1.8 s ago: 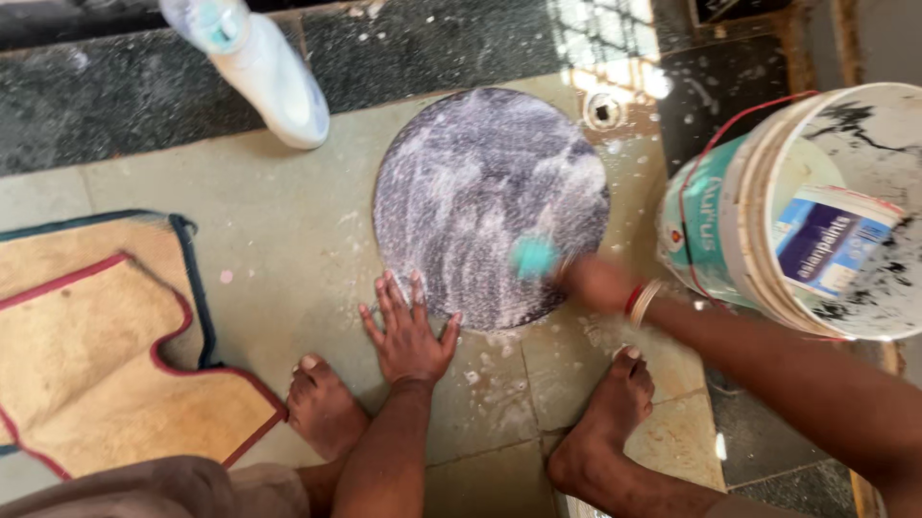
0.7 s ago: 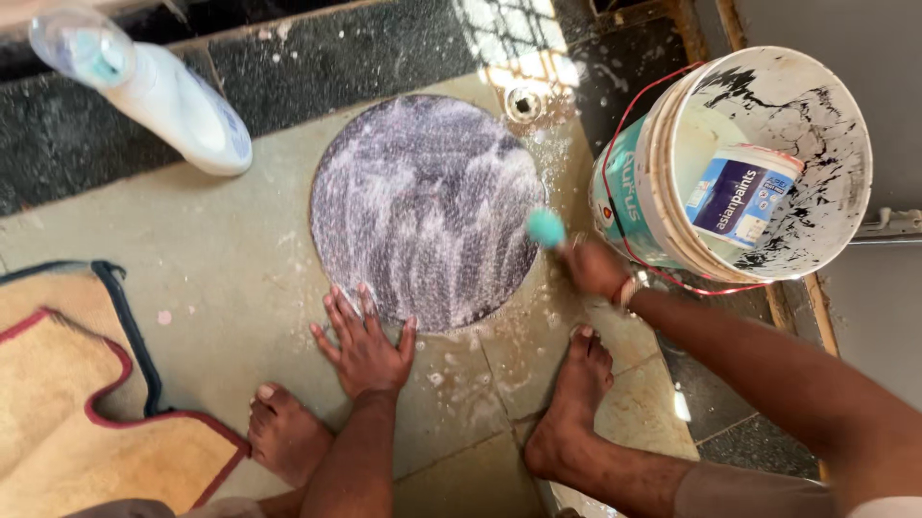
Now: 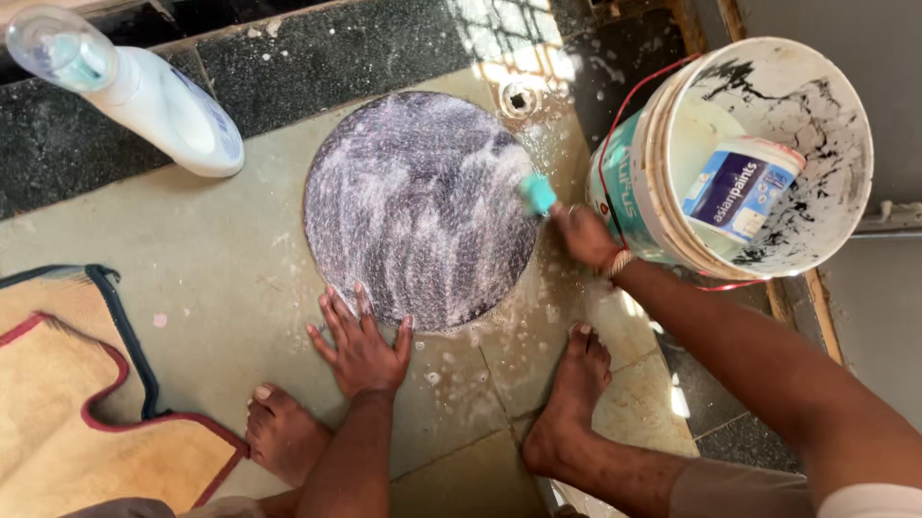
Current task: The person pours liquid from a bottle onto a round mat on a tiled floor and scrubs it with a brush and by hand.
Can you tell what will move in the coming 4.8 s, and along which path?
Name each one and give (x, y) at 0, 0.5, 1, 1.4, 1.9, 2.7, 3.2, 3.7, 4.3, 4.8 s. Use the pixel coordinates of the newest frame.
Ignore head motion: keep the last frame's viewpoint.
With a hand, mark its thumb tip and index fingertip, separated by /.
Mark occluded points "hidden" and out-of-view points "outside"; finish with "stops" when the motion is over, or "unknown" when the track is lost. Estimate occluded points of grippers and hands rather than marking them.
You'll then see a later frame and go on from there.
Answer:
teal scrub brush: (542, 197) (562, 154) (473, 169) (393, 260) (448, 165) (341, 223) (323, 209) (319, 197) (343, 260) (377, 237)
left hand: (406, 319)/(354, 286) (411, 318)/(359, 284) (407, 320)/(355, 289) (409, 322)/(357, 289) (410, 319)/(357, 285) (405, 321)/(351, 287) (404, 319)/(347, 288) (405, 320)/(351, 289) (403, 325)/(350, 291) (410, 327)/(350, 315)
right hand: (553, 218)/(561, 236) (561, 178)/(561, 202) (500, 195)/(497, 191) (417, 274)/(425, 282) (467, 195)/(473, 193) (373, 226)/(370, 230) (376, 191)/(379, 189) (360, 211)/(364, 214) (372, 235)/(375, 240) (407, 252)/(421, 251)

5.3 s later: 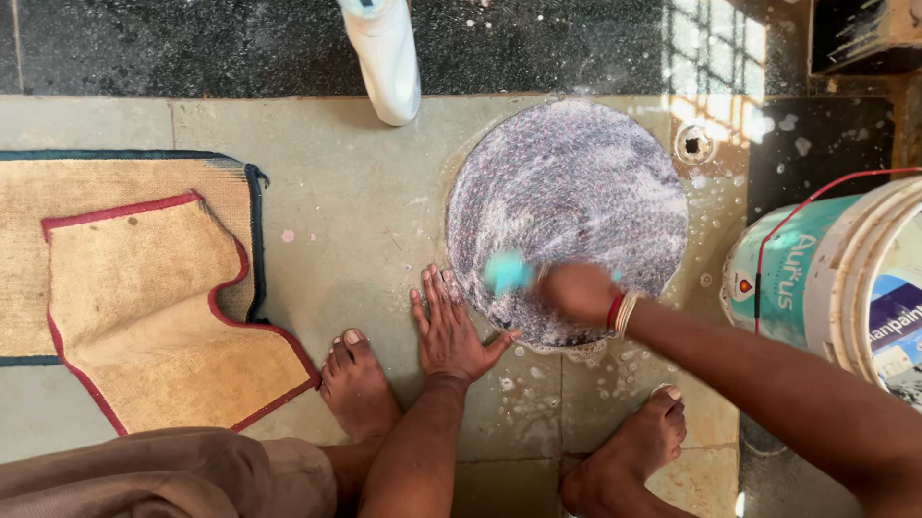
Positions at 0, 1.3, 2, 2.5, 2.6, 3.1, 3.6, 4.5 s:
teal scrub brush: (511, 273) (474, 214) (538, 120) (527, 128) (514, 144) (643, 137) (672, 152) (559, 191)
left hand: (518, 328)/(443, 273) (519, 330)/(453, 283) (518, 326)/(456, 267) (518, 326)/(463, 264) stops
right hand: (542, 288)/(562, 295) (492, 223)/(507, 227) (554, 137)/(562, 151) (535, 134)/(554, 161) (533, 181)/(538, 183) (632, 164)/(635, 164) (668, 167)/(665, 176) (558, 223)/(553, 223)

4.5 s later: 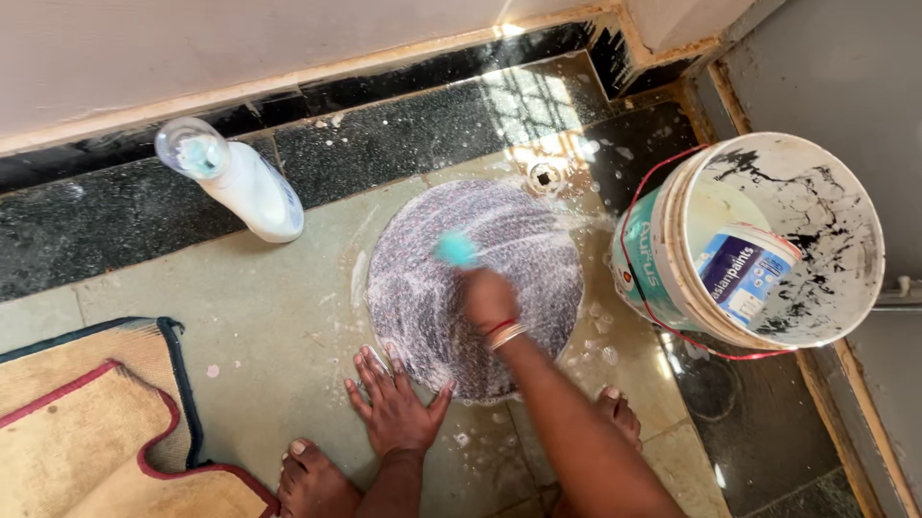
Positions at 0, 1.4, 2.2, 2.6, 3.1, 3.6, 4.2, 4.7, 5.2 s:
teal scrub brush: (460, 253) (421, 296) (517, 262) (494, 277) (436, 282) (366, 281) (358, 314) (404, 259) (494, 182)
right hand: (468, 280)/(466, 281) (449, 309)/(442, 312) (528, 270)/(550, 284) (507, 287)/(527, 302) (462, 274)/(472, 277) (400, 297)/(404, 294) (391, 308)/(395, 308) (428, 285)/(424, 285) (512, 214)/(514, 213)

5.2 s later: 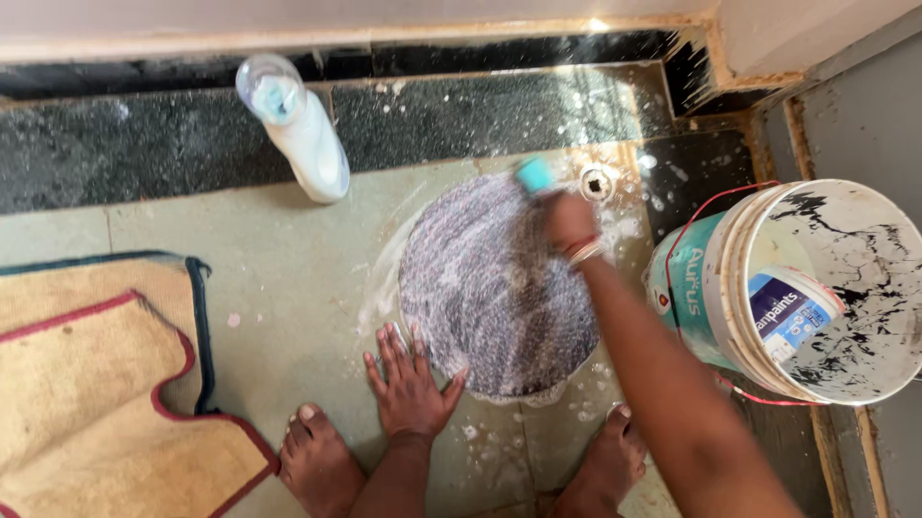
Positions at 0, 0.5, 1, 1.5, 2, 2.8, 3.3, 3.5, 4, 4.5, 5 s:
teal scrub brush: (537, 178) (556, 174) (545, 197) (452, 251) (397, 292) (528, 230) (423, 293) (568, 230) (593, 220) (577, 137) (448, 317)
round purple-grey mat: (503, 285) (503, 285) (503, 285) (503, 285) (503, 285) (503, 285) (503, 285) (503, 285) (503, 285) (498, 251) (496, 257)
right hand: (550, 214)/(551, 214) (554, 204)/(549, 197) (557, 229)/(556, 228) (475, 278)/(469, 274) (427, 308)/(435, 317) (539, 263)/(537, 258) (450, 319)/(447, 319) (582, 247)/(583, 273) (583, 251)/(609, 253) (562, 163)/(578, 171) (492, 349)/(492, 334)

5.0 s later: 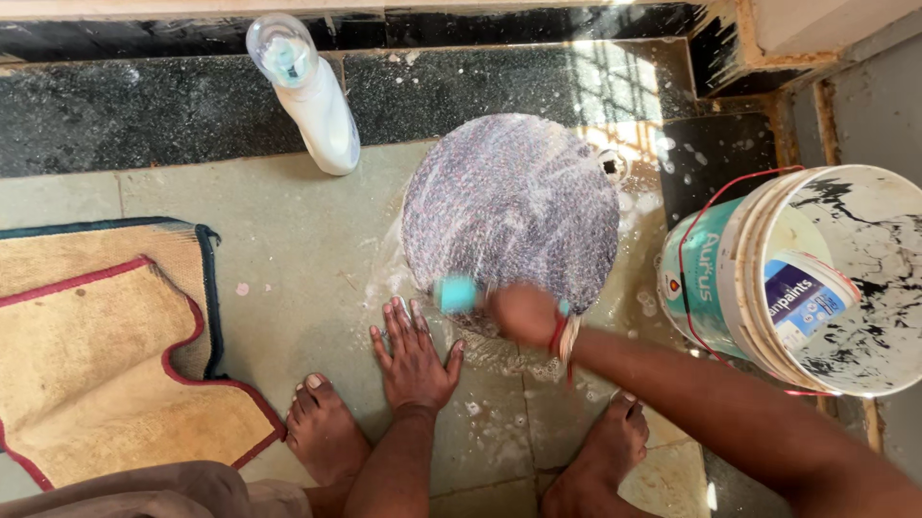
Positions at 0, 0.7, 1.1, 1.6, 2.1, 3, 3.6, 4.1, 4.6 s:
teal scrub brush: (460, 295) (479, 329) (483, 343) (491, 298) (524, 250) (547, 218) (521, 244) (532, 219) (558, 183)
left hand: (457, 344)/(411, 309) (457, 344)/(407, 306) (454, 346)/(431, 303) (447, 346)/(432, 305) (444, 343)/(426, 303) (500, 328)/(457, 221) (474, 305)/(456, 194) (468, 306)/(453, 190) (470, 303)/(457, 185)
right hand: (502, 328)/(503, 312) (515, 330)/(519, 329) (500, 346)/(527, 352) (523, 314)/(525, 320) (553, 266)/(563, 270) (566, 228)/(577, 239) (539, 265)/(554, 276) (544, 232)/(560, 258) (568, 201)/(572, 212)

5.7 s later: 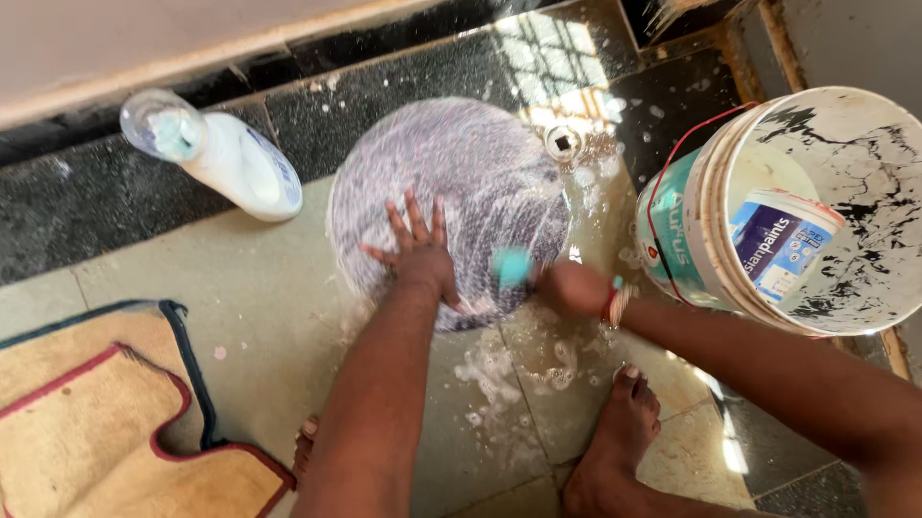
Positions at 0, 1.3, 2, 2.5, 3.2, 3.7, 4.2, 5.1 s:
teal scrub brush: (516, 268) (448, 340) (448, 294) (461, 316) (477, 269) (533, 254) (561, 268) (484, 310)
left hand: (460, 307)/(435, 201) (430, 266)/(452, 194) (404, 264)/(455, 196) (440, 337)/(407, 229) (426, 334)/(421, 223) (449, 326)/(424, 226) (440, 323)/(420, 222) (437, 317)/(418, 213)
right hand: (539, 294)/(548, 290) (463, 353)/(471, 352) (487, 309)/(493, 311) (481, 313)/(498, 311) (486, 283)/(504, 298) (564, 283)/(556, 280) (575, 294)/(569, 286) (506, 320)/(509, 322)

